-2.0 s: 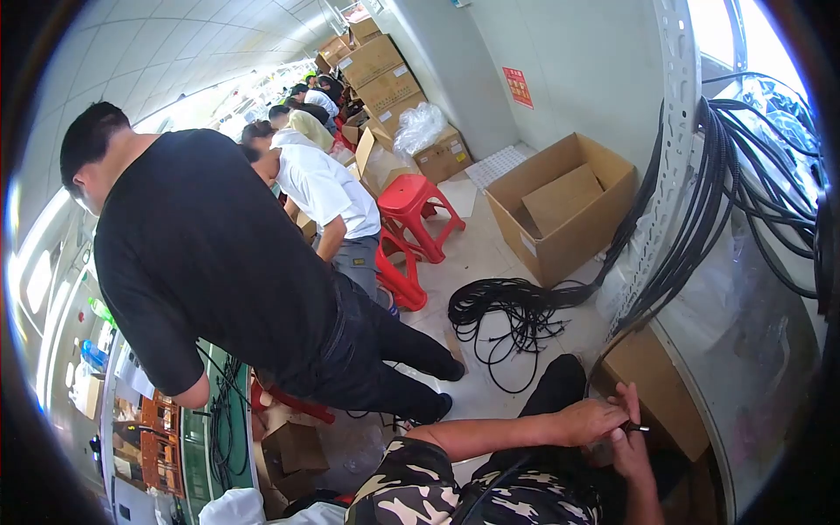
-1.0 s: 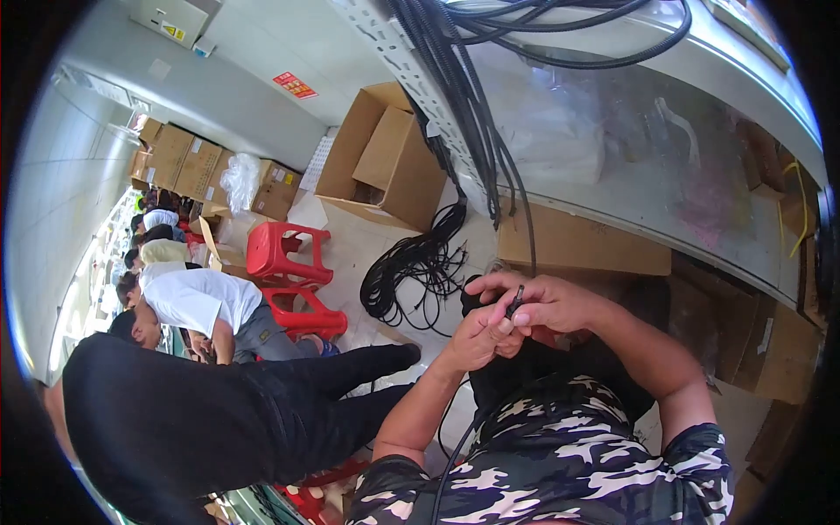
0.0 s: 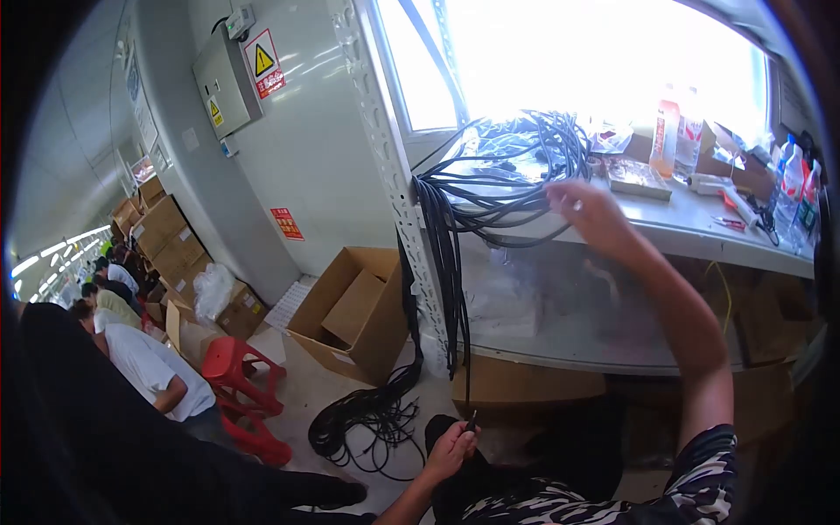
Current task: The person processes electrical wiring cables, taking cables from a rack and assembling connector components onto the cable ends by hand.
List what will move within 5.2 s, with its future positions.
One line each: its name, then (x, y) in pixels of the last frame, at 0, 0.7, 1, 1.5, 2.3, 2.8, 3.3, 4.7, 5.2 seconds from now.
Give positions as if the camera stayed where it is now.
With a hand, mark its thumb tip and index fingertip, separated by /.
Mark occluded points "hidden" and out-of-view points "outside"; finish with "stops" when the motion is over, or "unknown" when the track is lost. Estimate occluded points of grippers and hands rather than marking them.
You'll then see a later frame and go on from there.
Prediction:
black corrugated cable: (467, 387) (440, 355) (423, 331) (425, 341) (505, 377) (482, 372) (475, 373) (489, 369) (490, 349)
black connector housing: hidden hidden hidden (482, 330) (553, 403) (536, 393) (527, 399) (514, 402) (349, 407)
left hand: (470, 433)/(477, 430) (465, 376)/(465, 362) (453, 337)/(460, 343) (472, 361)/(475, 362) (543, 418)/(541, 404) (527, 405)/(524, 393) (525, 405)/(523, 395) (514, 412)/(516, 394) (411, 448)/(412, 374)
right hand: (558, 207)/(550, 189) (522, 164)/(531, 162) (534, 155)/(534, 149) (491, 331)/(475, 321) (568, 415)/(562, 395) (546, 408)/(539, 377) (544, 407)/(541, 393) (533, 423)/(520, 412) (481, 435)/(470, 418)

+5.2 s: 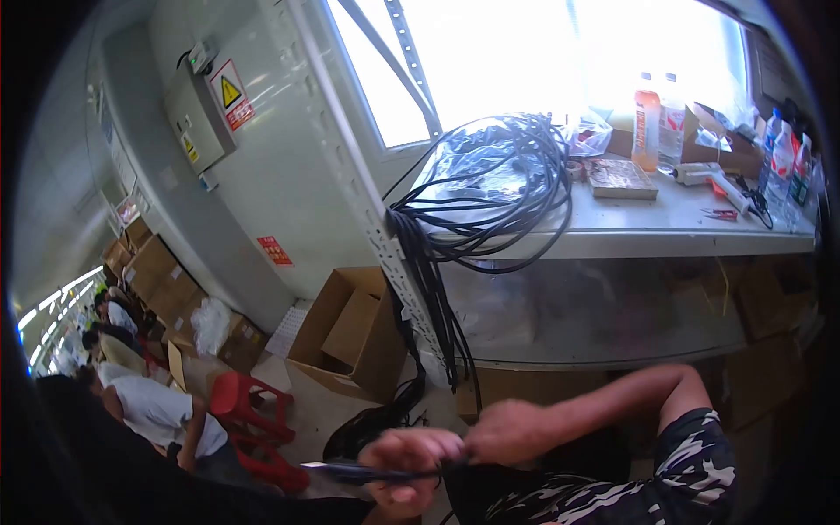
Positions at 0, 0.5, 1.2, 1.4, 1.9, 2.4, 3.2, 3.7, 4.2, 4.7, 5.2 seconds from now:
black corrugated cable: hidden hidden (486, 330) (521, 341) (475, 402) (430, 392) (433, 391) (433, 390) (439, 392) (420, 398) (417, 349)
left hand: (404, 501)/(398, 436) (462, 475)/(451, 468) (468, 473)/(467, 467) (526, 445)/(528, 427) (584, 421)/(590, 390) (484, 426)/(491, 411) (479, 434)/(484, 423) (474, 420)/(475, 405) (496, 424)/(493, 413) (475, 438)/(475, 423) (416, 406)/(409, 398)
right hand: (479, 464)/(467, 449) (518, 296)/(520, 293) (512, 388)/(512, 391) (578, 416)/(576, 411) (596, 398)/(599, 391) (507, 179)/(509, 174) (508, 186)/(508, 183) (485, 289)/(485, 286) (520, 400)/(517, 393) (529, 410)/(528, 406) (552, 425)/(551, 421)

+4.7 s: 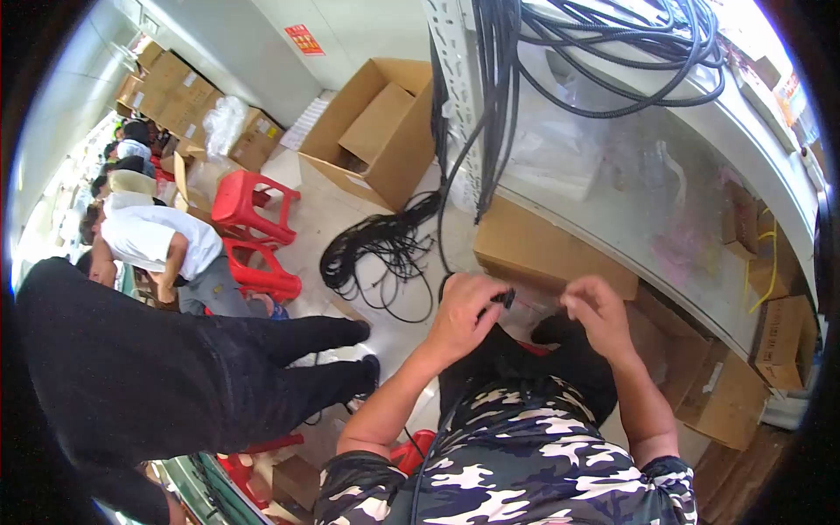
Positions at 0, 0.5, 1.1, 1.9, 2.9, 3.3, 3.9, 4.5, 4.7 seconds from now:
black corrugated cable: (440, 230) (450, 161) hidden hidden hidden hidden hidden hidden hidden
black corrugated cable: hidden hidden (492, 184) (480, 236) (497, 264) (477, 264) (491, 244) (503, 248) (510, 250)
left hand: (493, 309)/(501, 289) (429, 232)/(424, 219) (502, 212)/(495, 211) (507, 280)/(521, 280) (566, 362)/(569, 343) (561, 339)/(557, 328) (541, 324)/(545, 310) (539, 337)/(544, 324) (539, 345)/(544, 331)
right hand: (572, 301)/(572, 294) (580, 324)/(580, 319) (594, 332)/(593, 324) (574, 328)/(566, 327) (590, 366)/(588, 365) (616, 347)/(615, 348) (591, 316)/(585, 311) (579, 317)/(569, 315) (572, 329)/(563, 327)

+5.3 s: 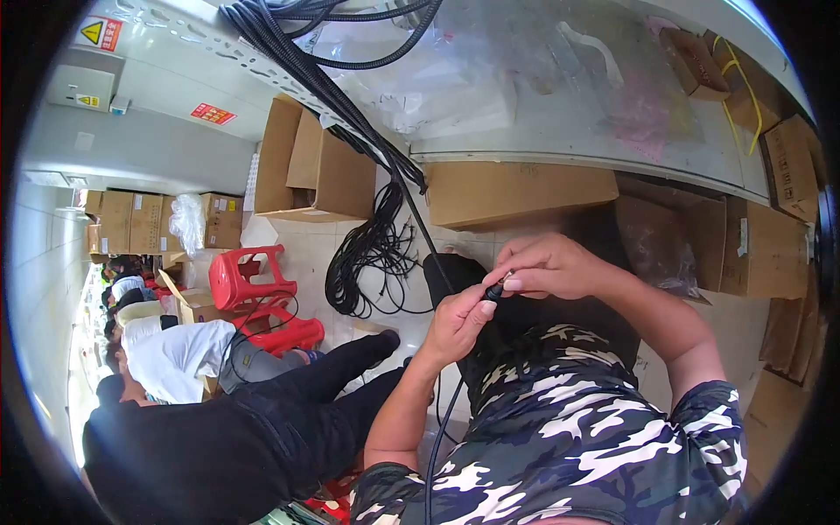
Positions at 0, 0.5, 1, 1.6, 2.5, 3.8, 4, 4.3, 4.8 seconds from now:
black corrugated cable: (424, 234) (418, 227) (408, 226) (424, 213) (400, 227) (397, 248) (409, 229) (419, 237) (424, 241)
black connector housing: hidden hidden hidden hidden hidden (507, 238) (522, 265) (527, 283) (539, 283)
left hand: (492, 305)/(499, 288) (496, 294)/(497, 279) (491, 288)/(492, 275) (483, 278)/(487, 285) (441, 295)/(442, 275) (465, 292)/(463, 268) (500, 290)/(500, 271) (511, 300)/(512, 284) (521, 302)/(521, 285)
right hand: (512, 295)/(495, 290) (496, 296)/(470, 265) (489, 285)/(466, 247) (480, 271)/(447, 252) outside (513, 256)/(496, 223) (542, 273)/(530, 249) (547, 287)/(536, 273) (560, 297)/(552, 280)

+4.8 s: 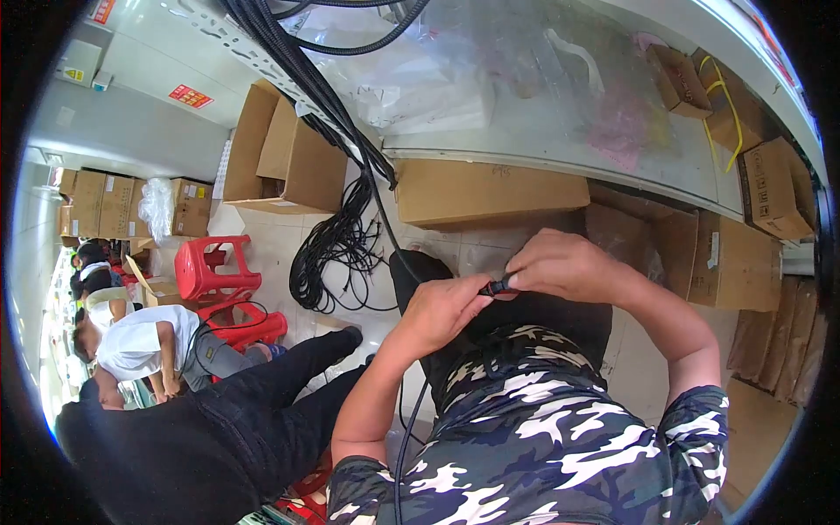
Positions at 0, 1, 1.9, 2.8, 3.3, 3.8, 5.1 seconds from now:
black corrugated cable: (391, 236) (397, 235) (413, 226) (391, 217) (393, 242) stops
black connector housing: (507, 283) (511, 287) (528, 294) (502, 296) (502, 296) (510, 295) (500, 291)
left hand: (487, 302)/(487, 285) (494, 303)/(495, 283) (516, 312)/(505, 303) (492, 313)/(483, 304) (495, 310)/(484, 298) (499, 306)/(490, 298) (493, 303)/(481, 295)
right hand: (527, 298)/(520, 281) (533, 304)/(516, 272) (543, 304)/(527, 285) (506, 285)/(520, 312) (515, 305)/(518, 285) (510, 293)/(521, 316) (511, 310)/(519, 287)

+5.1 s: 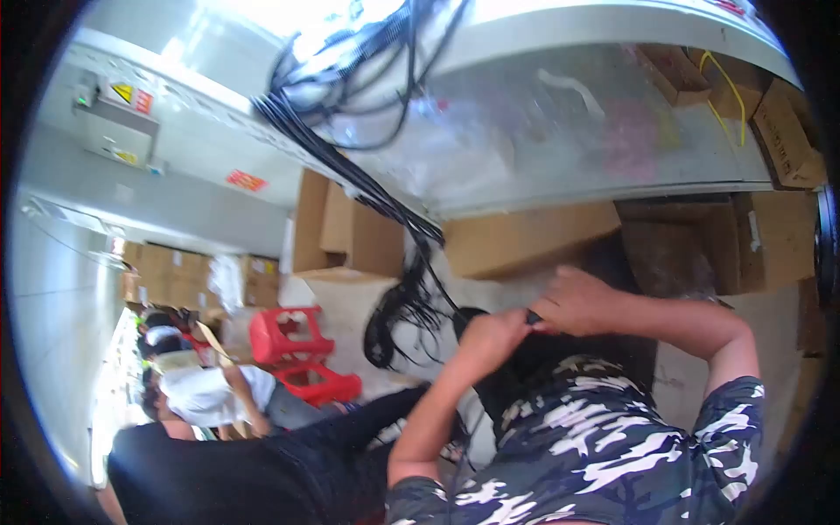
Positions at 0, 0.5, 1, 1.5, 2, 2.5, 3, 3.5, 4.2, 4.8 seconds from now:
black corrugated cable: (440, 286) (439, 276) (321, 406) outside hidden hidden hidden hidden hidden hidden
black corrugated cable: hidden hidden hidden hidden hidden (436, 178) (414, 230) (341, 259) (361, 250) (364, 205)
black connector housing: (532, 318) (461, 324) (223, 467) hidden hidden hidden hidden hidden hidden hidden
left hand: (527, 329)/(517, 324) (478, 347)/(486, 330) (244, 488)/(248, 475) (447, 335)/(441, 324) (410, 292)/(405, 277) (428, 286)/(401, 257) (575, 303)/(567, 275) (448, 268)/(459, 256) (425, 320)/(428, 309) (407, 276)/(405, 276)
right hand: (543, 333)/(547, 311) (509, 356)/(500, 328) (377, 355)/(352, 339) outside (407, 232)/(398, 207) (516, 260)/(509, 252) (618, 293)/(606, 275) (475, 256)/(437, 233) (399, 212)/(402, 204) (470, 211)/(471, 209)

